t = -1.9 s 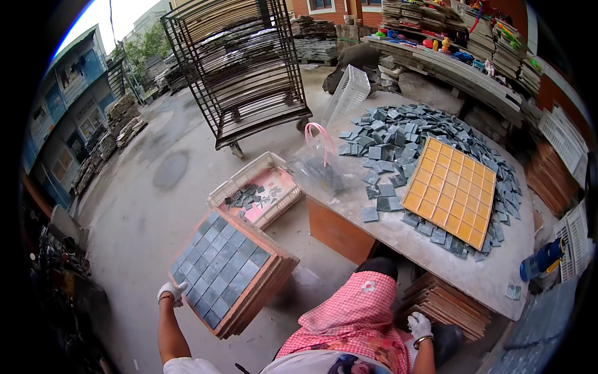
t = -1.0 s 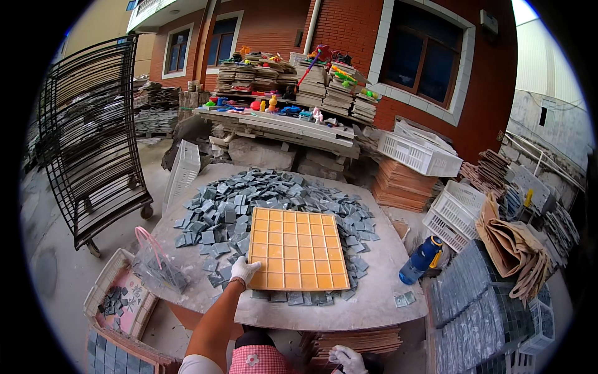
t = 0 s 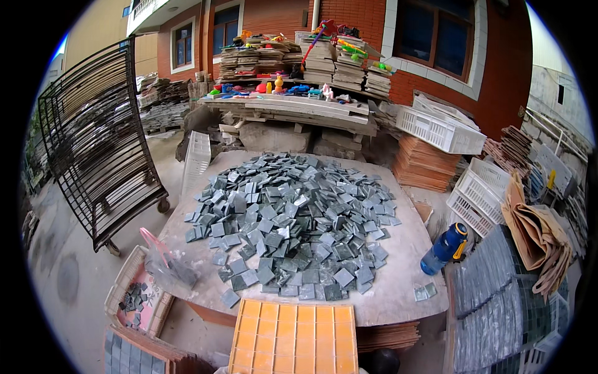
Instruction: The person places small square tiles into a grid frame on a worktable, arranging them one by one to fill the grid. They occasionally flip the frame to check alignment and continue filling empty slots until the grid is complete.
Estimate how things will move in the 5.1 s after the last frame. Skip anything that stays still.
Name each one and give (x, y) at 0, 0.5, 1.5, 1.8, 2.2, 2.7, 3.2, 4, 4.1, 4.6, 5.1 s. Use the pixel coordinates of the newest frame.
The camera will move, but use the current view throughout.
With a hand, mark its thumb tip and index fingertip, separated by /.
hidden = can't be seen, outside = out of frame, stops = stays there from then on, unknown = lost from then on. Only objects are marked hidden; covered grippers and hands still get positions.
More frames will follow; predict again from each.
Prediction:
handful of grey-green tiles: hidden (290, 262) (284, 252) (294, 280) (300, 313) (294, 311) stops
pale-streaked green square tile: hidden hidden hidden hidden hidden (292, 222) (325, 260) (404, 320) (400, 324) (387, 328) (404, 319)
left hand: (245, 371)/(248, 369) (240, 330)/(228, 317) (277, 250)/(276, 240) (289, 279)/(292, 268) (296, 314)/(296, 291) (287, 291)/(284, 283) (278, 286)/(279, 282) (266, 284)/(269, 281) (266, 284)/(269, 281) (264, 283)/(267, 280) (260, 284)/(263, 280)
right hand: outside/(348, 370) (351, 347)/(356, 336) (292, 258)/(295, 245) (300, 292)/(305, 278) (310, 318)/(312, 302) (282, 234)/(296, 223) (326, 272)/(337, 249) (410, 334)/(395, 319) (399, 340)/(393, 321) (392, 326)/(381, 333) (408, 315)/(409, 313)

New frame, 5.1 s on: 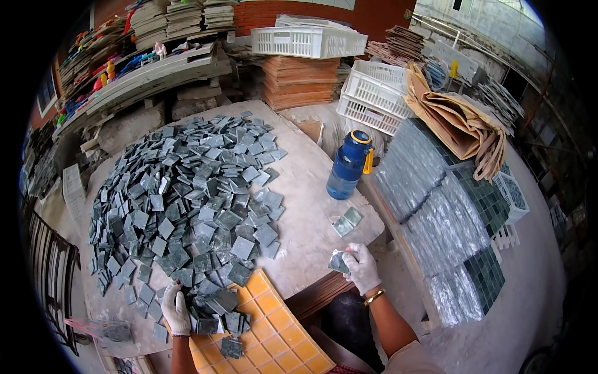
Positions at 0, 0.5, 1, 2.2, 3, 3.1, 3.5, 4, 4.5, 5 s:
pale-streaked green square tile: (339, 262) (340, 221) (346, 223) stops
left hand: (177, 296)/(178, 289) (180, 297)/(180, 290) (192, 292)/(181, 282) (166, 229)/(149, 210) (175, 233)/(164, 221) (179, 236)/(172, 223) (179, 239)/(181, 233) (181, 286)/(173, 268) (247, 360)/(219, 330) (235, 322)/(211, 297)
right hand: (343, 253)/(343, 249) (344, 226)/(348, 219) (247, 218)/(254, 201) (208, 199)/(205, 173) (211, 208)/(206, 187) (208, 220)/(203, 199) (200, 269)/(195, 247) (238, 327)/(217, 288) (260, 363)/(241, 341) (235, 327)/(220, 302)

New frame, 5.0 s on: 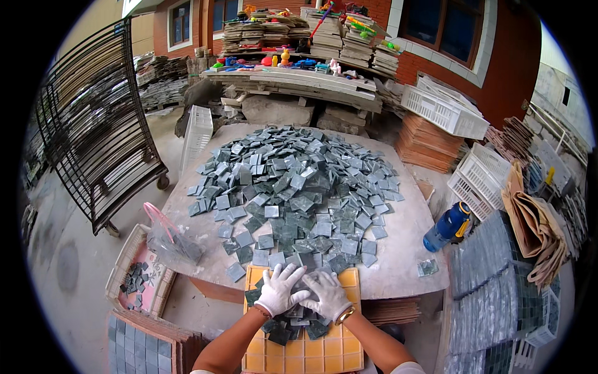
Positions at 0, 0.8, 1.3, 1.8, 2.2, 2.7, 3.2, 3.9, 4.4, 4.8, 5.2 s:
dark green square tile: hidden hidden hidden hidden (319, 340) (345, 327) (352, 343) (353, 360) stops
dark green square tile: hidden hidden hidden hidden (267, 328) (254, 338) (250, 345) (253, 362) (255, 360) hidden hidden
left hand: (309, 298)/(303, 270) (308, 330)/(307, 301) (278, 350)/(266, 328) (284, 336)/(274, 318) (274, 330)/(265, 319) (252, 347)/(249, 330) (252, 356)/(247, 337) (251, 373)/(248, 355) (265, 368)/(259, 348) (276, 350)/(269, 338) (262, 350)/(266, 346)
right hand: (303, 303)/(305, 279) (312, 339)/(310, 321) (319, 343)/(325, 326) (328, 339)/(334, 324) (315, 344)/(322, 335) (337, 336)/(349, 317) (350, 353)/(358, 333) (355, 368)/(356, 352) (331, 363)/(335, 347) (296, 354)/(299, 337) (294, 359)/(300, 337)

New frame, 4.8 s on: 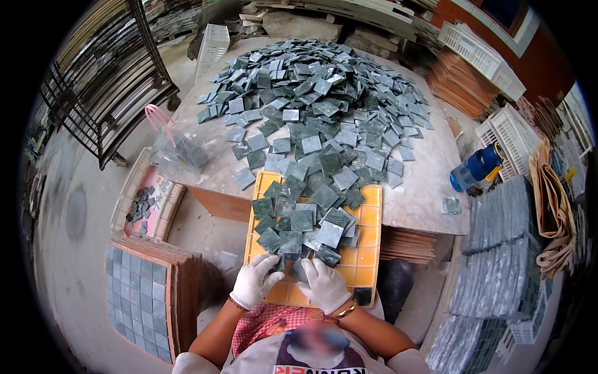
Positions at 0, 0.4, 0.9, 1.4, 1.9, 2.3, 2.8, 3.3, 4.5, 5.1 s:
dark green square tile: (278, 266) (273, 279) (274, 285) (275, 301) (274, 292) stops
dark green square tile: (301, 269) (302, 272) (321, 279) (330, 293) (341, 296) stops
pale-streaked green square tile: hidden hidden hidden hidden hidden hidden hidden hidden (331, 248) (437, 212)
left hand: (280, 275)/(274, 259) (264, 274)/(269, 270) (268, 292)/(270, 281) (270, 315)/(274, 288) (267, 305)/(271, 281) (268, 295)/(269, 278) (275, 307)/(273, 286) (278, 296)/(275, 277) (314, 249)/(324, 233) (273, 263)/(277, 250)
right hand: (302, 281)/(307, 260) (299, 287)/(308, 261) (323, 289)/(324, 279) (330, 305)/(333, 282) (338, 309)/(341, 291) (316, 303)/(317, 286) (315, 290)/(316, 277) (296, 256)/(294, 232) (334, 273)/(345, 246) (434, 219)/(437, 213)

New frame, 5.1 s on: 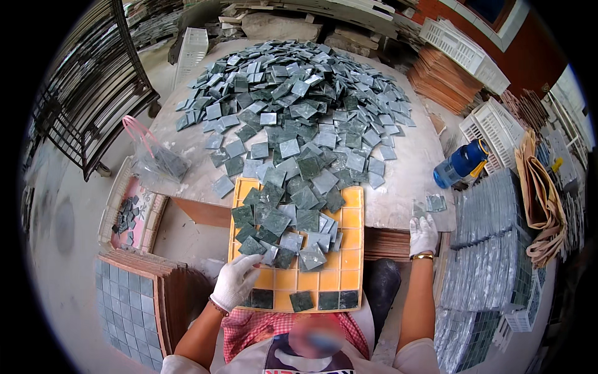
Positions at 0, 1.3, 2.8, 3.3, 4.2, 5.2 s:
pale-streaked green square tile: (420, 211) (431, 204) stops
dark green square tile: (259, 266) hidden (288, 301) stops
dark green square tile: hidden (311, 259) (311, 259) (307, 261) (329, 263) (352, 280)
dark green square tile: hidden (284, 259) (284, 259) (284, 259) (287, 266) (317, 282)
left hand: (256, 272)/(260, 258) (304, 309)/(308, 292) (284, 313)/(286, 291) (285, 311)/(291, 292) (289, 280)/(287, 252) (306, 295)/(312, 271)
right hand: (418, 218)/(421, 212) (321, 269)/(333, 248) (308, 313)/(310, 292) (302, 273)/(314, 249) (323, 275)/(336, 248) (347, 293)/(350, 273)

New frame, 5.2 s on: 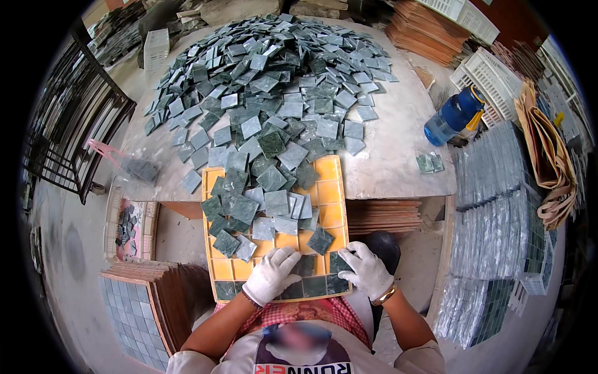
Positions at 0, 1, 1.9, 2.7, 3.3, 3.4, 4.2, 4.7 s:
dark green square tile: (320, 241) (332, 242) (292, 261) (299, 266) hidden hidden hidden hidden
dark green square tile: (226, 244) (226, 244) (226, 244) (226, 244) (227, 245) (227, 244) (216, 267) (216, 269)
grey-green square tile: (245, 248) (245, 248) (245, 248) (245, 248) (245, 248) (244, 250) (243, 265) (240, 271)
left hand: (296, 281)/(298, 254) (305, 281)/(305, 259) (246, 279)/(241, 265) (291, 278)/(289, 257) (244, 258)/(229, 236) (241, 258)/(220, 234) (225, 279)/(216, 257) (217, 273)/(218, 264)
right hand: (340, 274)/(340, 252) (331, 255)/(341, 228) (294, 260)/(292, 247) (309, 275)/(314, 241) (276, 274)/(273, 250) (260, 267)/(257, 239) (259, 259)/(255, 250) (260, 277)/(253, 258)

